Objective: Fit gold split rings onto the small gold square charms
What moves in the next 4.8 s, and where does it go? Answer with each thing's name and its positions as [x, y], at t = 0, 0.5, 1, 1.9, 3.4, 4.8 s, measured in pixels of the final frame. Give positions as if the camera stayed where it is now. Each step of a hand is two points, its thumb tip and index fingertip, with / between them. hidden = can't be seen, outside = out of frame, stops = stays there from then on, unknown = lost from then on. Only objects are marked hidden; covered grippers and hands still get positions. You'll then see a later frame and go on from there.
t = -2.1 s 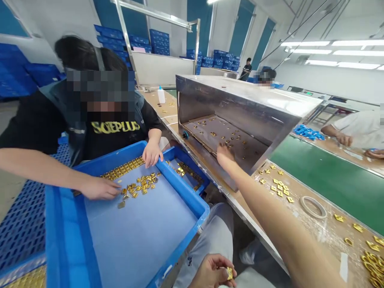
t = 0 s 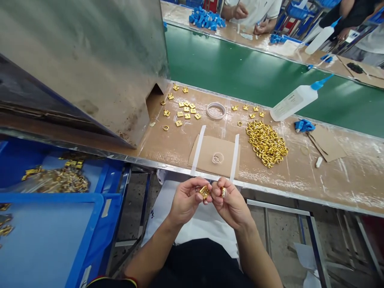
small gold square charm: [204, 192] [199, 195] [201, 194] [204, 196] [203, 197] [199, 200]
gold split ring: [223, 192] [214, 190] [214, 191] [208, 195] [205, 196] [203, 200]
left hand: [203, 197]/[206, 186] [197, 197]/[204, 186] [199, 198]/[204, 186] [204, 202]/[208, 189] [204, 202]/[205, 191] [196, 198]/[204, 203]
right hand: [222, 191]/[219, 188] [215, 188]/[213, 186] [215, 190]/[215, 187] [209, 197]/[207, 197] [205, 198]/[204, 201] [211, 201]/[203, 196]

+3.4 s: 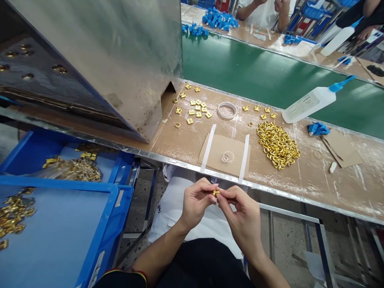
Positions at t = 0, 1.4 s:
left hand: [216, 198]/[217, 188] [210, 192]/[215, 199]

